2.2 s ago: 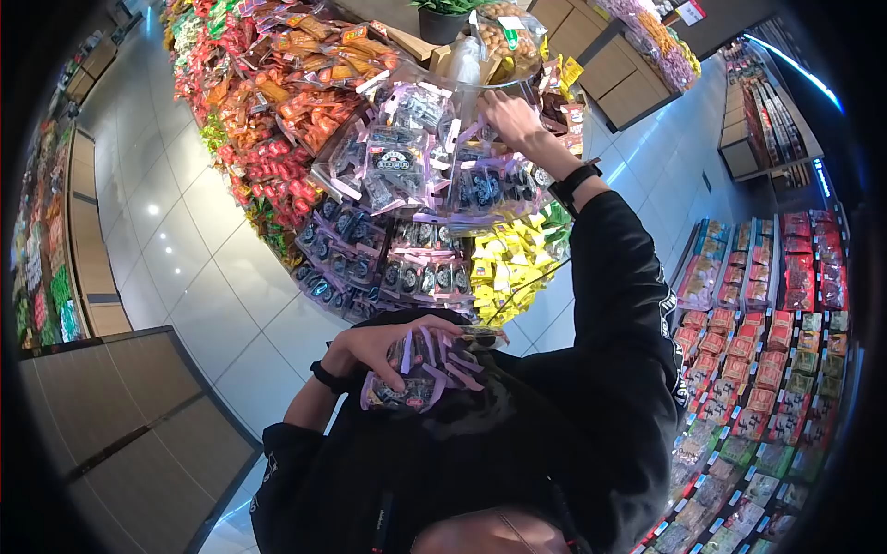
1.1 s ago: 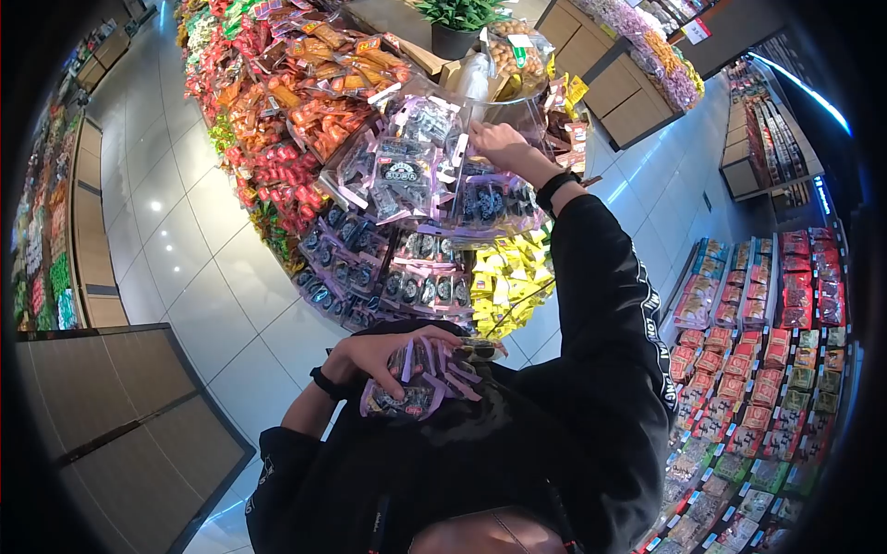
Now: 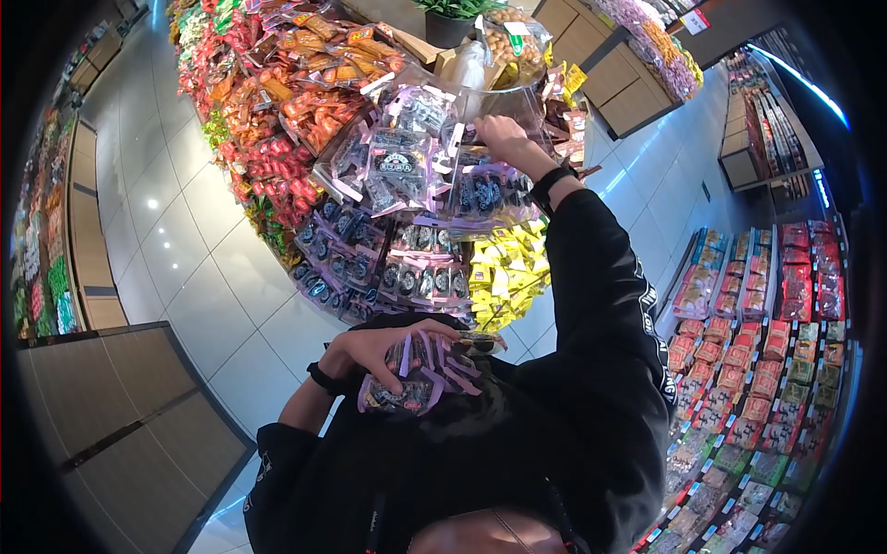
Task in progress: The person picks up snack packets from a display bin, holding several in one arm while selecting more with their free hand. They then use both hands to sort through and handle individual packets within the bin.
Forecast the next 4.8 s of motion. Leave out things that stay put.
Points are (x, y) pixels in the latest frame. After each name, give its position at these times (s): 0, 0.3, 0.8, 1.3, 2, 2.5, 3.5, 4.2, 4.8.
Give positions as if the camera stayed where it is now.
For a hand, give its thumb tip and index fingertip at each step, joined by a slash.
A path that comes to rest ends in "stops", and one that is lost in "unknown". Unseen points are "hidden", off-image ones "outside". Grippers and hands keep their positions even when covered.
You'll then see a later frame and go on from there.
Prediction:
right hand: (493, 148)/(485, 130) (480, 126)/(478, 123) (472, 153)/(476, 131) (475, 161)/(462, 131) (475, 156)/(472, 133) (463, 154)/(460, 133) (487, 132)/(485, 109) (490, 131)/(495, 112) (497, 135)/(494, 113)

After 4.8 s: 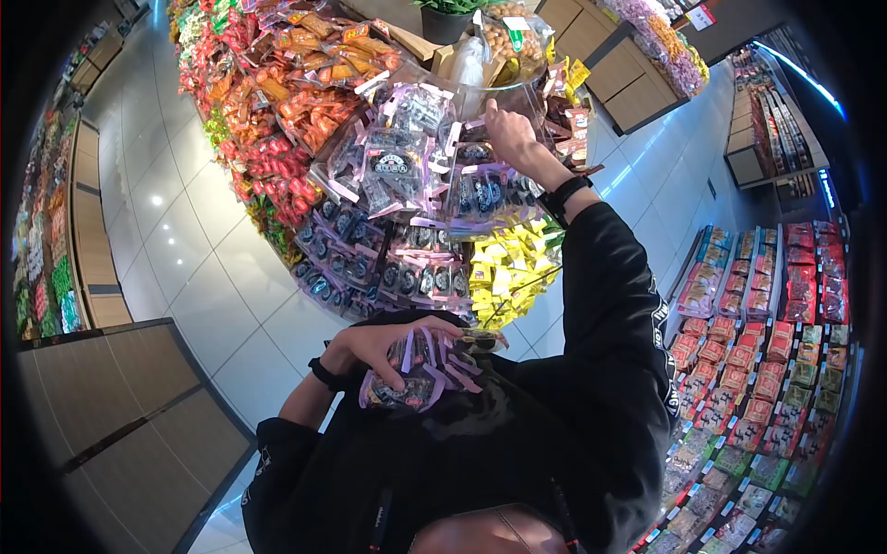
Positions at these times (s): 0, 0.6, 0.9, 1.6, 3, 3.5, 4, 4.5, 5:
purple-edged dark snack packet: (478, 338) (481, 339) (476, 340) (484, 326) (476, 129) (475, 135) (487, 136) stops
purple-edged dark snack packet: hidden hidden hidden hidden hidden hidden hidden (466, 350) (504, 305)
left hand: (399, 397)/(457, 335) (403, 397)/(460, 335) (398, 400)/(455, 336) (400, 395)/(457, 322) (390, 397)/(454, 328) (391, 399)/(455, 330) (391, 391)/(451, 325) (395, 392)/(446, 332) (390, 403)/(444, 353)
right hand: (497, 133)/(494, 110) (498, 146)/(491, 119) (497, 134)/(491, 114) (493, 351)/(480, 325) (475, 151)/(477, 129) (470, 144)/(469, 126) (506, 377)/(471, 339) (473, 365)/(461, 338) (510, 308)/(503, 287)

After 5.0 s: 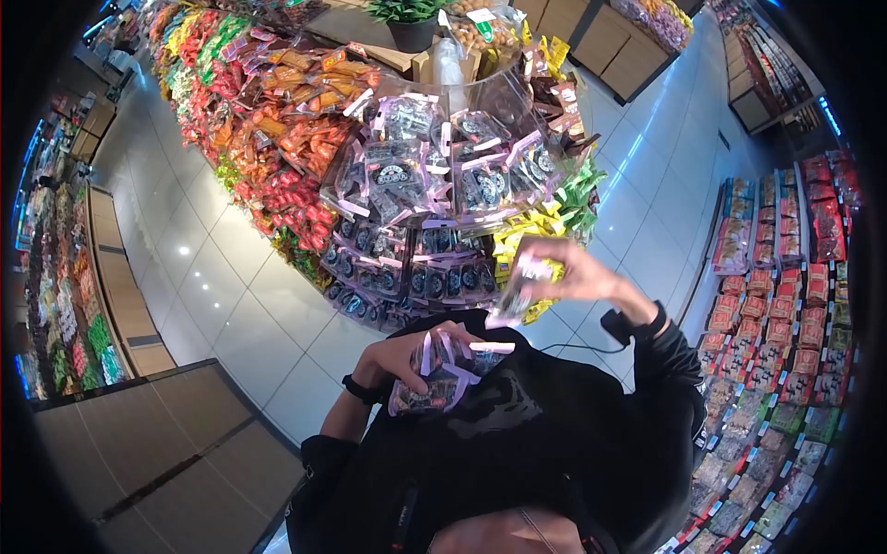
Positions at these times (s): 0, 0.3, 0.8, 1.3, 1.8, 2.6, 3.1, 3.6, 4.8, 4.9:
purple-edged dark snack packet: (520, 288) (512, 105) (476, 122) (477, 121) (474, 123) (468, 133) stops
right hand: (525, 290)/(515, 270) (516, 116)/(523, 109) (490, 125)/(490, 121) (468, 121)/(484, 116) (462, 125)/(473, 112) (470, 139)/(474, 135) (470, 129)/(482, 122) (470, 136)/(466, 114) (465, 138)/(461, 126) (462, 136)/(460, 130)

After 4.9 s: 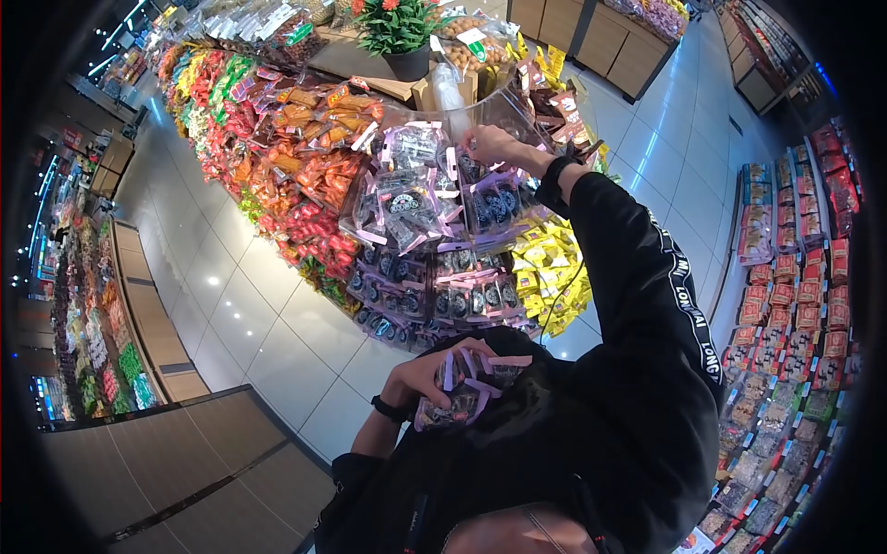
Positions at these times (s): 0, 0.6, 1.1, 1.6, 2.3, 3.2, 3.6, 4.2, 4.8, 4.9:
purple-edged dark snack packet: hidden (509, 371) (509, 373) (508, 371) (505, 364) (506, 371) (504, 370) (534, 280) (481, 146) (482, 142)
right hand: (470, 157)/(468, 152) (482, 179)/(472, 159) (486, 146)/(495, 128) (484, 158)/(488, 136) (512, 268)/(512, 264) (479, 179)/(473, 157) (479, 173)/(485, 167) (549, 286)/(538, 274) (476, 122)/(476, 136) (478, 121)/(480, 134)

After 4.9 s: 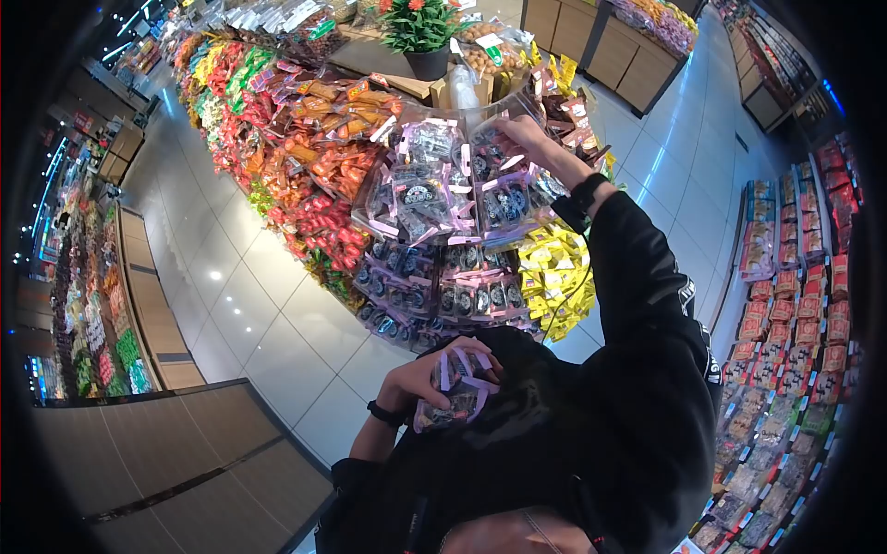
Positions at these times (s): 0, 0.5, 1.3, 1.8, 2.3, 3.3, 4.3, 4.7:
left hand: (445, 413)/(489, 350) (448, 405)/(494, 345) (449, 403)/(494, 343) (449, 408)/(495, 347) (456, 396)/(478, 335) (453, 407)/(488, 338) stops
right hand: (492, 122)/(493, 135) (512, 129)/(502, 138) (502, 144)/(485, 131) (501, 140)/(494, 126) (494, 396)/(478, 366) (525, 142)/(525, 150) (499, 168)/(495, 148) (497, 157)/(496, 134)

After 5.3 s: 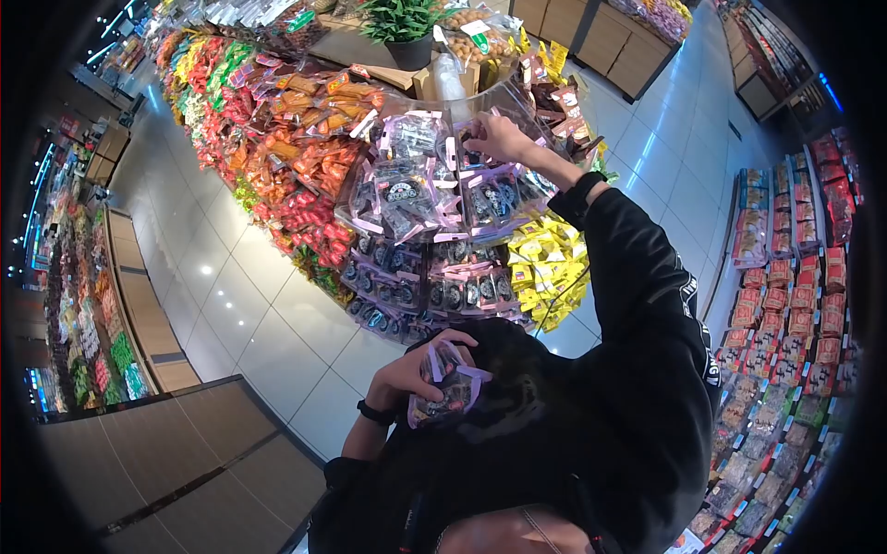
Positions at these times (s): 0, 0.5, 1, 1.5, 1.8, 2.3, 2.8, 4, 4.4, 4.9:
bunch of purple snack packets: (445, 385) (438, 363) (452, 261) (456, 304) (460, 307) (454, 303) (476, 241) hidden hidden hidden
purple-edged dark snack packet: hidden hidden (516, 245) (486, 141) stops
purple-edged dark snack packet: hidden hidden hidden hidden hidden hidden (517, 214) (515, 138) stops
left hand: (438, 406)/(472, 341) (433, 381)/(451, 315) (477, 258)/(457, 237) (473, 298)/(454, 270) (475, 305)/(461, 274) (470, 297)/(455, 270) (502, 232)/(486, 212) (513, 199)/(504, 158) (510, 199)/(493, 156) (510, 199)/(491, 159)
right hand: (465, 144)/(479, 136) (495, 243)/(499, 251) (511, 259)/(506, 209) (493, 130)/(500, 116) (496, 123)/(501, 115) (515, 128)/(520, 116) (522, 240)/(518, 204) (503, 141)/(521, 119) (508, 142)/(521, 120) (502, 133)/(520, 118)

